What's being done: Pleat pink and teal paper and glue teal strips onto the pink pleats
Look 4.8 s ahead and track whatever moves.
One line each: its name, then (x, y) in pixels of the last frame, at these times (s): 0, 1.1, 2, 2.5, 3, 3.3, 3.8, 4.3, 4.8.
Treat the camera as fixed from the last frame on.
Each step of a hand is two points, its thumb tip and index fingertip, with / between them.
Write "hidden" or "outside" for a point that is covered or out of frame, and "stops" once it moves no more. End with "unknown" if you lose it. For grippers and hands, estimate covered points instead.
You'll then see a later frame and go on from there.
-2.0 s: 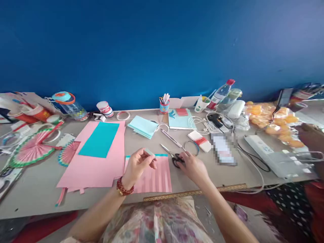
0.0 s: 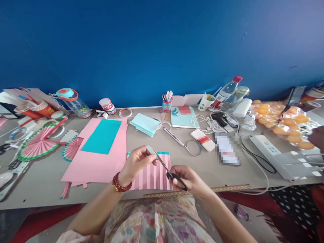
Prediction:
black-handled scissors: (169, 172) (168, 171) (169, 161) (165, 149) (162, 163) (162, 166) stops
left hand: (156, 155)/(156, 157) (155, 153)/(156, 155) (154, 152)/(153, 155) (155, 156)/(155, 156) (149, 149)/(149, 156) (150, 149)/(150, 155) (152, 151)/(152, 156) stops
right hand: (172, 180)/(173, 182) (169, 179)/(173, 181) (162, 173)/(164, 165) (156, 157)/(163, 152) (160, 170)/(164, 169) (160, 175)/(164, 173) (162, 177)/(165, 175) stops

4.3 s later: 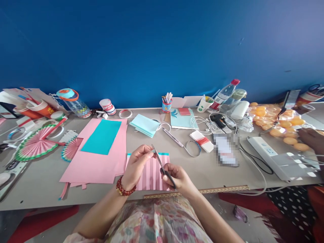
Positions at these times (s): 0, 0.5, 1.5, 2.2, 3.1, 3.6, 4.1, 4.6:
black-handled scissors: (163, 167) (163, 167) (163, 167) (163, 168) (170, 151) (177, 155) (171, 167) (166, 174)
short teal paper strip: (153, 151) (153, 151) (153, 152) (153, 152) (157, 159) (152, 154) (148, 149) (148, 149)
left hand: (152, 152)/(153, 158) (152, 152)/(153, 157) (152, 153)/(153, 159) (152, 153)/(152, 159) (160, 158)/(160, 162) (152, 148)/(152, 152) (146, 139)/(152, 137) (156, 158)/(157, 160)
right hand: (162, 177)/(166, 177) (162, 176)/(167, 177) (163, 179)/(167, 178) (162, 177)/(167, 178) (159, 159)/(166, 154) (170, 163)/(172, 160) (180, 178)/(166, 175) (168, 187)/(167, 176)

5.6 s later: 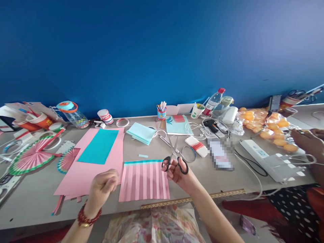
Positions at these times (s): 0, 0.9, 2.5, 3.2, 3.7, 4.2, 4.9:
black-handled scissors: (174, 155) (173, 166) (180, 163) stops
short teal paper strip: (143, 156) (143, 156) (141, 156) (150, 157) (148, 152) (148, 154) (148, 155)
left hand: (115, 176)/(110, 190) (152, 178)/(157, 178) unknown
right hand: (179, 157)/(166, 164) (173, 172)/(162, 174) (145, 156)/(144, 156) (151, 156)/(152, 155) (151, 152)/(150, 153) (150, 155)/(152, 156) (152, 156)/(150, 157)

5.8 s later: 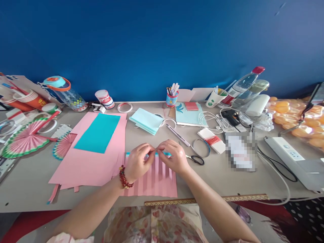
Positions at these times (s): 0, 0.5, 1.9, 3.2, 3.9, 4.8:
short teal paper strip: (155, 150) (154, 144) (161, 157) (150, 146) (162, 157) (160, 155)
left hand: (154, 152)/(155, 156) (148, 145)/(149, 148) (152, 158)/(161, 159) (145, 141)/(145, 141) (159, 163)/(163, 147) (159, 153)/(160, 154)
right hand: (160, 149)/(158, 153) (173, 139)/(171, 141) (165, 150)/(167, 152) (154, 153)/(156, 151) (166, 158)/(169, 157) (165, 155)/(168, 156)

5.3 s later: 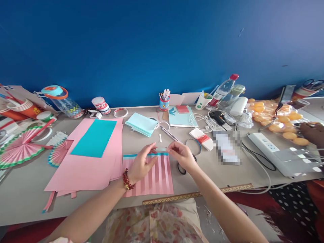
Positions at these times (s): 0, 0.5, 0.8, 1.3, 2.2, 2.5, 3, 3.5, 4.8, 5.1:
left hand: (157, 157)/(159, 147) (155, 161)/(158, 160) (154, 159)/(158, 156) (154, 159)/(158, 156) (155, 159)/(159, 157) (155, 159)/(159, 157) (158, 159)/(158, 159) (157, 159)/(156, 162) (156, 159)/(157, 161) (158, 163)/(162, 158)

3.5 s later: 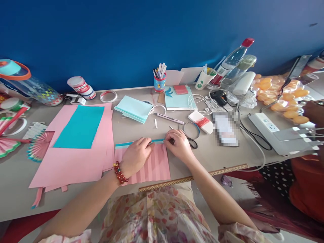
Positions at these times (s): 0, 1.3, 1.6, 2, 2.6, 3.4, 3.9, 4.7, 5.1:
short teal paper strip: (158, 140) (158, 141) (159, 140) (158, 141) (158, 141) (158, 141) (156, 142) (152, 123) hidden
pleated pink sheet with teal edge: (143, 163) (143, 163) (143, 163) (143, 163) (143, 163) (143, 163) (143, 167) (143, 158) (149, 131)
left hand: (152, 147)/(151, 150) (151, 147)/(152, 148) (153, 150)/(158, 145) (156, 152)/(159, 145) (153, 151)/(155, 149) (151, 148)/(149, 144) (152, 149)/(150, 143) (148, 130)/(148, 129) (135, 125)/(141, 122)
right hand: (167, 141)/(167, 143) (167, 141)/(167, 143) (167, 141)/(169, 143) (168, 148)/(161, 142) (169, 151)/(163, 143) (159, 154)/(159, 136) (161, 156)/(164, 137) (161, 142)/(160, 139) (174, 129)/(162, 126)

